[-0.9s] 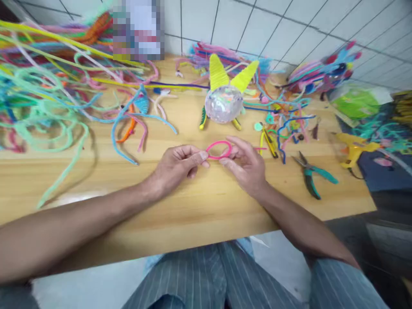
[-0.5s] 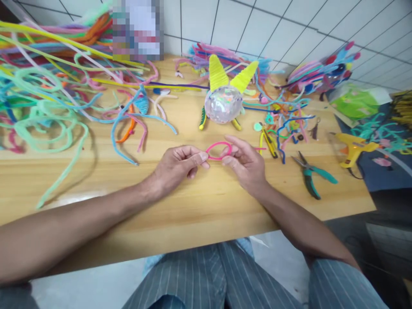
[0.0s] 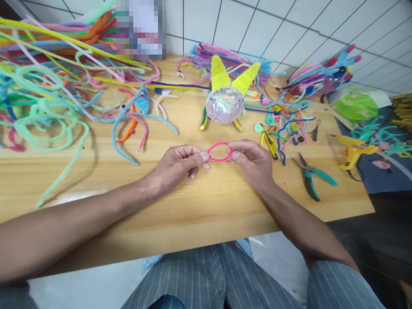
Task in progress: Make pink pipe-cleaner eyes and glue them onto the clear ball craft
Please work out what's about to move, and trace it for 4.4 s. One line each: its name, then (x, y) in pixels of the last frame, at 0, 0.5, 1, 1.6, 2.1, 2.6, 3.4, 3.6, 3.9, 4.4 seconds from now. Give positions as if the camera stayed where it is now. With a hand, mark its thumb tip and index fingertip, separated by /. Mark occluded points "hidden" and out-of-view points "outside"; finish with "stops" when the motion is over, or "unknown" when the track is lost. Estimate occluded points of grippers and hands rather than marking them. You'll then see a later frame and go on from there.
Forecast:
pink pipe-cleaner piece: (248, 153) (239, 155) (230, 157) (233, 153) (236, 149) (233, 146) (235, 162) (238, 190) (241, 198) (242, 192)
left hand: (216, 158)/(207, 166) (216, 158)/(206, 165) (210, 149)/(206, 157) (208, 152)/(205, 142) (224, 175)/(218, 172) (216, 163)/(212, 173) (218, 175)/(216, 181) (216, 169)/(219, 159) (216, 173)/(219, 167) (210, 171)/(211, 172)
right hand: (228, 153)/(225, 147) (228, 154)/(225, 144) (229, 149)/(226, 144) (231, 149)/(232, 151) (262, 117)/(261, 121) (258, 136)/(251, 136) (244, 146)/(229, 153) (229, 155)/(220, 171) (215, 174)/(216, 191) (216, 172)/(221, 176)

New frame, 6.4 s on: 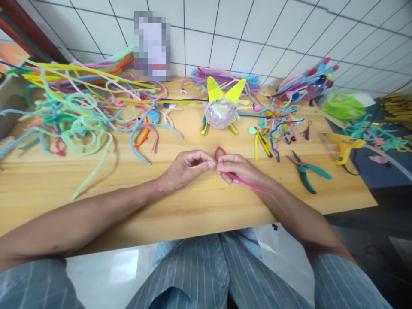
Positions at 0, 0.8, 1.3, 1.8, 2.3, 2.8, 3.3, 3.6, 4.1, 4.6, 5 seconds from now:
pink pipe-cleaner piece: (240, 180) (222, 147) (221, 148) (222, 151) (220, 158) (221, 159) (216, 165) (217, 164) (216, 167) stops
left hand: (221, 164)/(213, 168) (208, 149)/(196, 156) (205, 143)/(198, 150) (209, 145)/(199, 150) (210, 147)/(200, 150) (212, 151)/(205, 149) (213, 154)/(205, 155) (214, 154)/(208, 157) (214, 157)/(208, 158) (216, 159)/(209, 160) (217, 159)/(211, 160)
right hand: (213, 167)/(218, 173) (240, 137)/(238, 139) (243, 132)/(235, 138) (233, 140)/(229, 134) (232, 141)/(234, 140) (228, 142)/(226, 143) (220, 150)/(222, 148) (219, 152)/(220, 150) (217, 156)/(216, 155) (215, 159)/(211, 160) (218, 159)/(212, 161)

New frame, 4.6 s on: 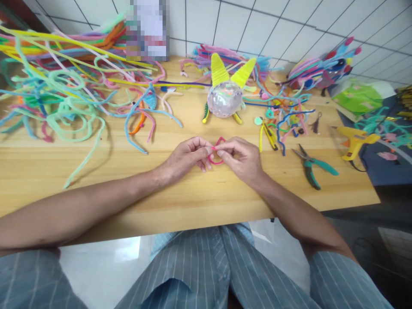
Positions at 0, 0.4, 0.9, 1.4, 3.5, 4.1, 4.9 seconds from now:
pink pipe-cleaner piece: (216, 162) (217, 163) (217, 163) (215, 162) (223, 161) (217, 154) (216, 152)
yellow hot glue gun: (357, 141) (357, 141) (357, 141) (357, 141) (368, 133) (246, 138) (249, 142)
left hand: (218, 151)/(210, 152) (219, 150)/(212, 151) (219, 151)/(212, 153) (216, 149)/(207, 149) (221, 155)/(212, 149) (214, 143)/(211, 144) (215, 143)/(209, 144)
right hand: (217, 151)/(213, 152) (220, 150)/(213, 153) (220, 151)/(213, 153) (218, 146)/(216, 148) (363, 122)/(361, 136) (236, 148)/(237, 146) (241, 152)/(239, 144)

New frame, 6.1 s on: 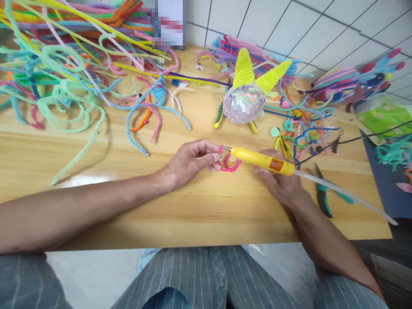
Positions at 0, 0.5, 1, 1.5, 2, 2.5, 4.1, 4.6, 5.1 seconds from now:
pink pipe-cleaner piece: (227, 169) (227, 170) (227, 170) (227, 171) (228, 171) (227, 171) (233, 179) (233, 180) (234, 173)
yellow hot glue gun: (264, 161) (264, 160) (264, 161) (265, 162) (265, 162) (265, 161) outside (411, 151) (379, 150)
left hand: (228, 158)/(220, 155) (227, 158)/(220, 155) (227, 158)/(220, 155) (227, 159)/(220, 156) (228, 159)/(220, 156) (227, 159)/(220, 156) (234, 162)/(223, 156) (235, 164)/(224, 159) (232, 159)/(221, 153)
right hand: (253, 168)/(252, 160) (253, 168)/(252, 161) (253, 169)/(253, 161) (254, 168)/(254, 163) (254, 168)/(254, 163) (254, 168)/(253, 164) outside unknown

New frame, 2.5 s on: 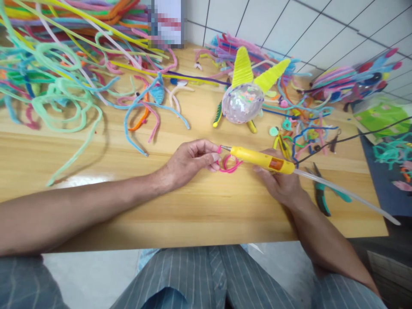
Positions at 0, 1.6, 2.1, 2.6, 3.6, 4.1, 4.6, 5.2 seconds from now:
pink pipe-cleaner piece: (226, 171) (232, 179) (231, 180) (233, 173) (223, 162) (222, 163) (222, 166) (223, 170)
yellow hot glue gun: (263, 160) outside (408, 149) (375, 149) stops
left hand: (225, 159)/(219, 155) (233, 161)/(222, 156) (233, 163)/(222, 159) (230, 159)/(219, 153) (222, 146)/(215, 146) (225, 153)/(220, 151) (226, 155)/(221, 152) (227, 157)/(223, 154)
right hand: (253, 168)/(252, 163) (410, 148)/(408, 151) unknown

